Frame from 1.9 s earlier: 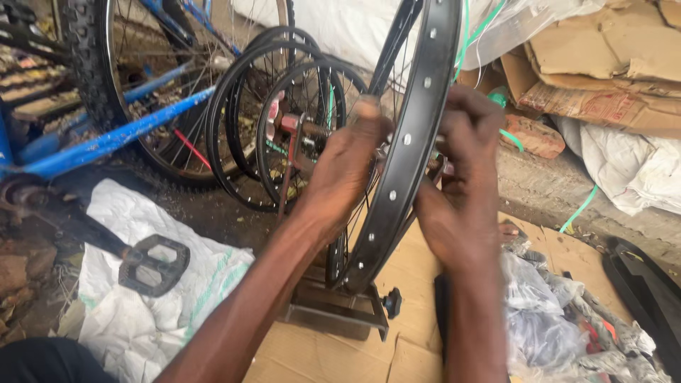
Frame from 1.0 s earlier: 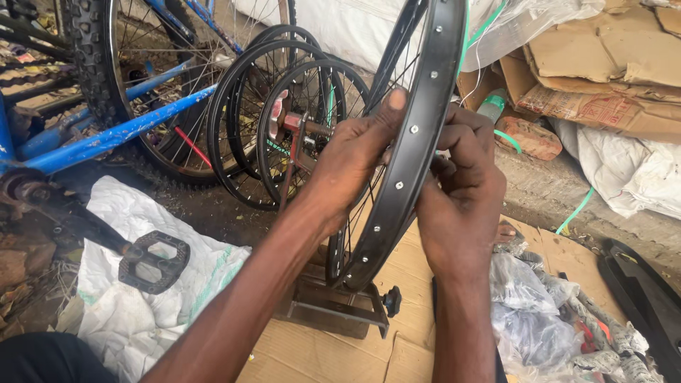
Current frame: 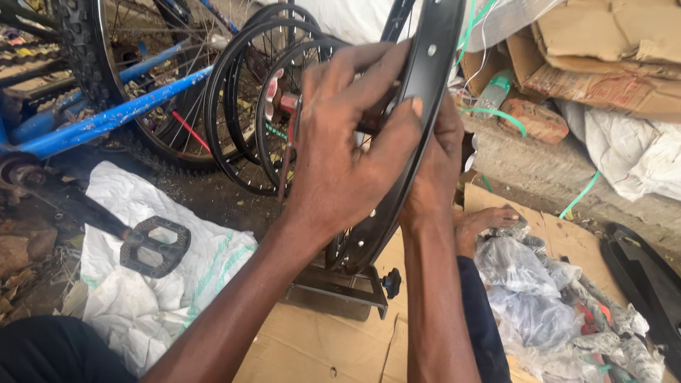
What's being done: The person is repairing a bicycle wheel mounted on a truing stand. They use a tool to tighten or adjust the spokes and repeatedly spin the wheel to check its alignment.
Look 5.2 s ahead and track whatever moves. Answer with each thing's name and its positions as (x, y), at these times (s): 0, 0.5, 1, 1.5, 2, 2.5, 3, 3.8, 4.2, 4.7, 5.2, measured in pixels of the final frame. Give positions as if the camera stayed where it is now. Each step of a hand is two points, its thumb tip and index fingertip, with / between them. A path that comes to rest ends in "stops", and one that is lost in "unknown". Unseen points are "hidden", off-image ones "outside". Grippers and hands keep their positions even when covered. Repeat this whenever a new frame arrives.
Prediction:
black spoked bicycle wheel: (410, 122) (399, 119) (399, 118) (398, 127) (392, 124) (397, 131) (393, 138) (394, 122) (394, 116) (397, 117) (393, 128)
round silver spoke wrench: (418, 111) (390, 96) (389, 101) (439, 130) (392, 69) (371, 110) (367, 100) (384, 94) (386, 107) (385, 83) (458, 112)
left hand: (407, 110)/(403, 47) (380, 73)/(410, 74) (364, 66)/(402, 101) (383, 73)/(415, 86) (381, 172)/(380, 125) (411, 90)/(400, 38) (397, 92)/(398, 83) (352, 68)/(383, 109) (368, 67)/(404, 96) (380, 178)/(377, 131) (311, 154)/(329, 226)
right hand: (411, 108)/(411, 79) (404, 107)/(419, 104) (378, 107)/(425, 97) (385, 122)/(402, 80) (395, 96)/(419, 92) (396, 130)/(390, 109) (386, 97)/(409, 109) (370, 98)/(414, 96) (389, 126)/(401, 87) (411, 104)/(412, 109) (445, 113)/(454, 121)

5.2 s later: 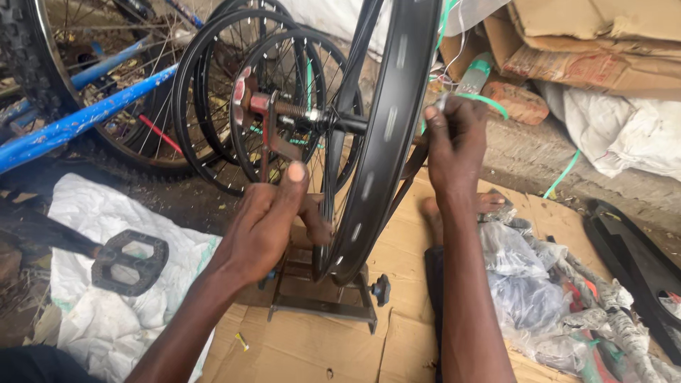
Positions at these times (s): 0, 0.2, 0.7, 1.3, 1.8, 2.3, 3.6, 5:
round silver spoke wrench: (443, 103) (444, 101) (447, 99) (447, 100) (448, 98) (446, 95) (451, 82) (456, 79)
left hand: (293, 162)/(318, 233) (281, 179)/(304, 229) (363, 228)/(330, 228) (366, 227)/(331, 236) (362, 229)/(329, 237) (364, 228)/(331, 237) (339, 195)/(332, 222) (342, 213)/(344, 119)
right hand: (430, 106)/(439, 113) (433, 108)/(438, 118) (433, 105)/(440, 120) (433, 106)/(441, 122) (435, 104)/(442, 119) (435, 104)/(439, 117) (444, 87)/(447, 105) (443, 86)/(445, 101)

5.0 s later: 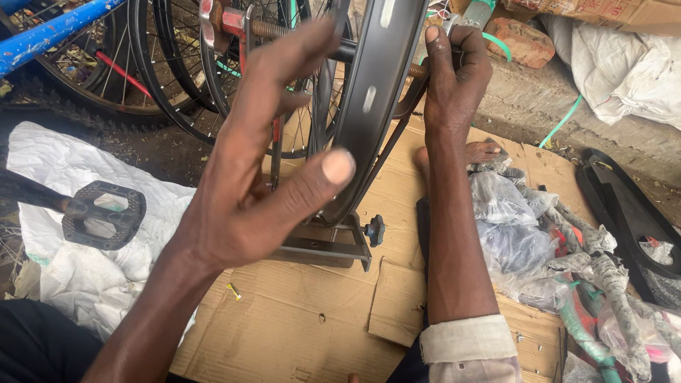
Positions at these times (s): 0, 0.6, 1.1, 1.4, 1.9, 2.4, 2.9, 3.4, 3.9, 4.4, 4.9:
black spoked bicycle wheel: (367, 80) (366, 77) (364, 74) (366, 72) (368, 66) (374, 55) (373, 52) (371, 37) (377, 22) (380, 10) (372, 19)
round silver spoke wrench: (450, 24) (450, 22) (451, 19) (450, 20) (451, 17) (451, 18) (451, 15) (397, 117) (375, 84) (348, 43) (357, 6)
left hand: (313, 178)/(317, 71) (310, 195)/(296, 198) (331, 205)/(320, 209) (314, 142)/(320, 135) (338, 181)/(331, 141) (340, 137)/(347, 106) (320, 203)/(333, 192) (329, 204)/(339, 181) (363, 79)/outside (374, 19)/outside (344, 8)/(385, 27)
right hand: (435, 33)/(437, 50) (435, 28)/(439, 48) (436, 27)/(438, 46) (436, 26)/(439, 48) (437, 25)/(440, 45) (436, 25)/(440, 46) (437, 21)/(440, 42) (382, 141)/(416, 101) (371, 91)/(380, 52) (368, 49)/(373, 8) (376, 57)/outside

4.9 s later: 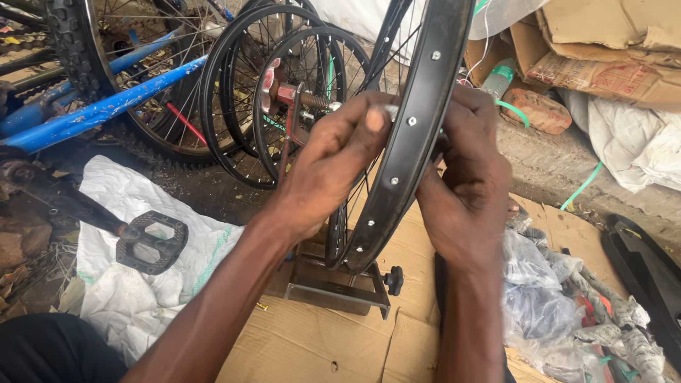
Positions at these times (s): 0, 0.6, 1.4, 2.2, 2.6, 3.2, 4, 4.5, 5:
black spoked bicycle wheel: (402, 122) (397, 129) (394, 135) (390, 141) (397, 141) (398, 138) (392, 141) (396, 137) (397, 137)
round silver spoke wrench: (390, 113) (386, 125) (451, 139) (389, 97) (386, 118) (439, 150) (381, 128) (389, 117) (392, 88)
left hand: (381, 117)/(411, 124) (366, 112)/(397, 138) (384, 189)/(381, 149) (405, 123)/(394, 77) (410, 115)/(399, 72) (386, 79)/(419, 130) (355, 89)/(398, 115) (365, 109)/(378, 100) (371, 214)/(370, 158)
right hand: (403, 150)/(405, 106) (390, 150)/(411, 115) (438, 132)/(454, 99) (416, 111)/(405, 104) (413, 118)/(415, 88) (403, 146)/(420, 86) (396, 147)/(398, 122) (375, 157)/(403, 98) (379, 127)/(419, 78)

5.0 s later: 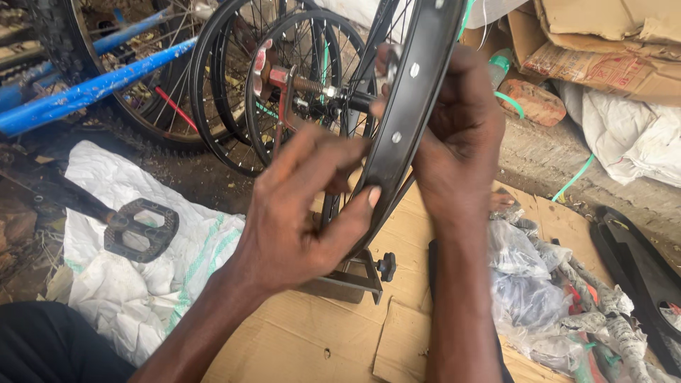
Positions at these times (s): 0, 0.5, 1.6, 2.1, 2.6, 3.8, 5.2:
black spoked bicycle wheel: (396, 115) (397, 118) (394, 110) (387, 117) (388, 134) (380, 170) (394, 130)
round silver spoke wrench: (392, 66) (396, 64) (445, 110) (389, 94) (388, 89) hidden (264, 74)
left hand: (370, 193)/(369, 137) (372, 193)/(372, 48) (447, 16)/(434, 4) (400, 98)/(397, 39) (413, 93)/(413, 80) unknown
right hand: (378, 106)/(418, 55) (403, 90)/(411, 100) (435, 118)/(443, 106) (405, 103)/(406, 95) (411, 118)/(412, 88) (391, 100)/(403, 109) (446, 137)/(443, 127)

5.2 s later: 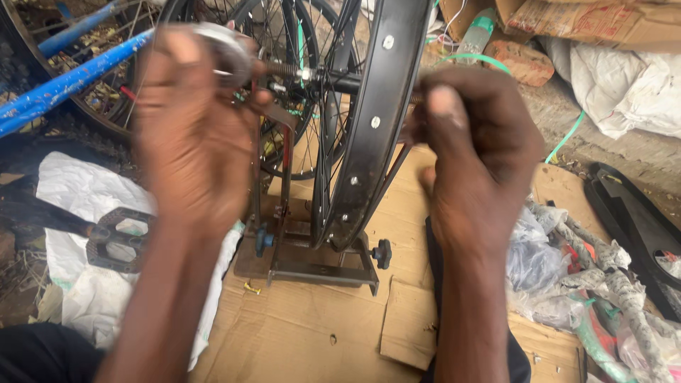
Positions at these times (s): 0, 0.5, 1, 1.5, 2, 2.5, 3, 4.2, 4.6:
black spoked bicycle wheel: (372, 101) (372, 101) (364, 103) (363, 106) (366, 109) stops
round silver spoke wrench: (221, 55) (376, 213) (456, 52) (450, 51) (451, 54) (450, 56) stops
left hand: (209, 65)/(211, 56) (380, 244)/(371, 184) (314, 189)/(310, 204) (275, 173)/(309, 189) (348, 223)/(320, 207) (346, 217)/(319, 214) (344, 218)/(317, 217) (337, 227)/(315, 241) (321, 195)/(314, 195)
right hand: (430, 105)/(425, 94) (389, 230)/(408, 196) (457, 57)/(468, 43) (453, 53)/(458, 51) (455, 56)/(458, 54) (456, 59)/(459, 55) stops

